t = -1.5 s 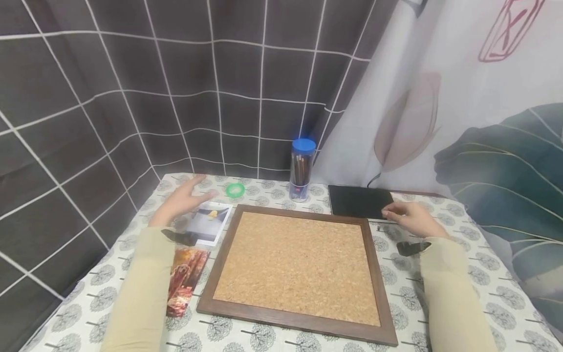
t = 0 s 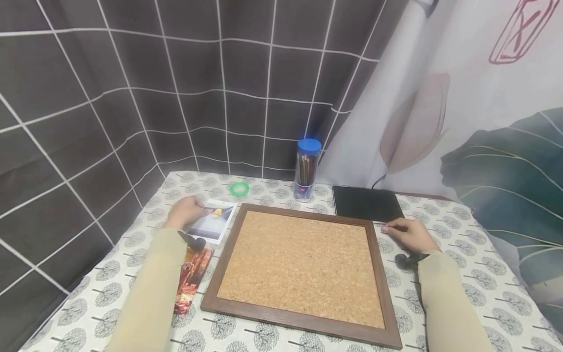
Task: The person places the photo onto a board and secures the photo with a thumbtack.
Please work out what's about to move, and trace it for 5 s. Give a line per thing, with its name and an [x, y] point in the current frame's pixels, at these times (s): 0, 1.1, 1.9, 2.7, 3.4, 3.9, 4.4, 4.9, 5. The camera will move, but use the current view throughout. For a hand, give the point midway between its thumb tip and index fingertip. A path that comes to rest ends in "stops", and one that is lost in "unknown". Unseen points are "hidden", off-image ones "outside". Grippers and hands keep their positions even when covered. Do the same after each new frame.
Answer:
white-bordered yellow duck photo: [211, 221] [211, 221] [211, 219] [212, 195] [256, 207] [265, 223] [273, 234] [272, 239] [273, 240]
small metal thumbtack: [383, 227] [384, 233] [387, 233] [389, 235] [397, 230] stops
left hand: [209, 210] [206, 210] [207, 207] [202, 179] [246, 187] [261, 201] [269, 214] [271, 221] [271, 222]
right hand: [388, 229] [394, 233] [396, 234] [397, 239] [403, 232] stops

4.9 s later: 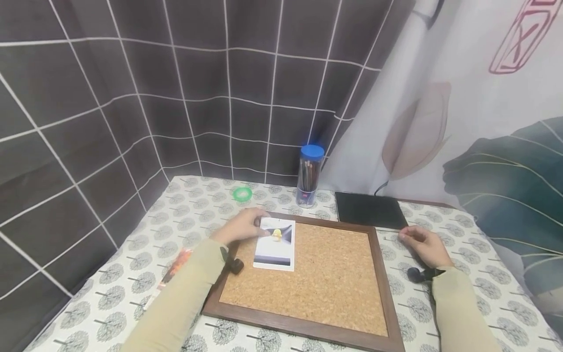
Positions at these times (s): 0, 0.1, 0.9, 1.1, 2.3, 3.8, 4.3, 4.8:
small metal thumbtack: [399, 233] [398, 233] [354, 213] [327, 207] [280, 221] stops
right hand: [406, 235] [405, 235] [359, 214] [331, 207] [284, 223] stops

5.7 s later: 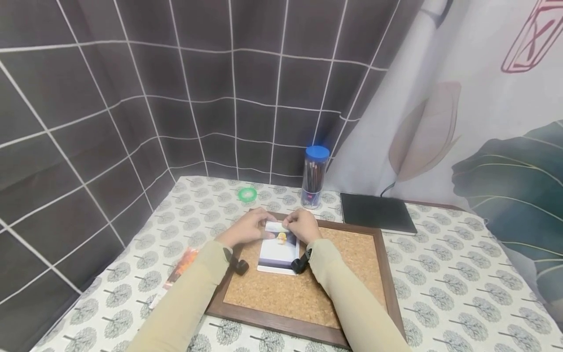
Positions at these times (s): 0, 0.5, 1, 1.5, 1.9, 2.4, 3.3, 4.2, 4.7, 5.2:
left hand: [279, 230] [279, 230] [278, 230] [279, 230] [279, 230] [279, 230] [279, 230] [279, 230] [275, 223] [214, 222]
right hand: [288, 227] [288, 226] [289, 224] [290, 224] [290, 224] [290, 224] [290, 224] [290, 225] [292, 225] [370, 226]

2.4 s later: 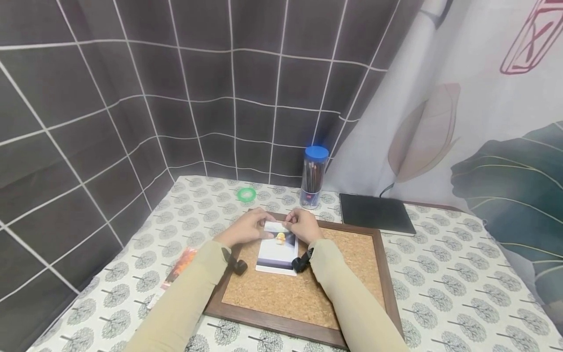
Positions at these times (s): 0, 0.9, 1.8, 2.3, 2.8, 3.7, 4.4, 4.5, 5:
autumn dog photo: [178, 270] [178, 270] [178, 270] [178, 270] [178, 270] [183, 283] [190, 279] [194, 269] [205, 240]
left hand: [278, 230] [278, 230] [278, 231] [274, 223] [213, 222] [205, 252] [201, 251] [205, 241] [216, 213]
right hand: [289, 224] [289, 224] [289, 225] [291, 226] [369, 227] [390, 240] stops

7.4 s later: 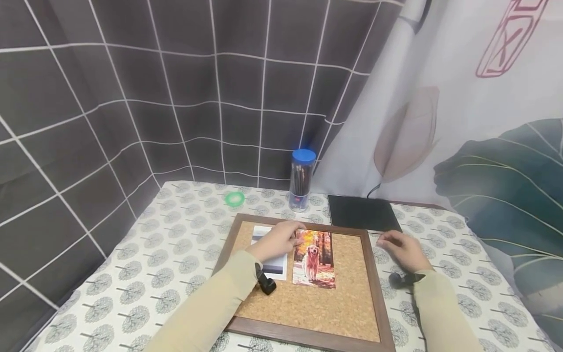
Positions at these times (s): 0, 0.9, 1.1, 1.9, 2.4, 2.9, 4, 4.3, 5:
small metal thumbtack: [378, 240] [329, 221] [310, 234] [316, 238] stops
right hand: [383, 242] [333, 223] [315, 235] [319, 242] stops

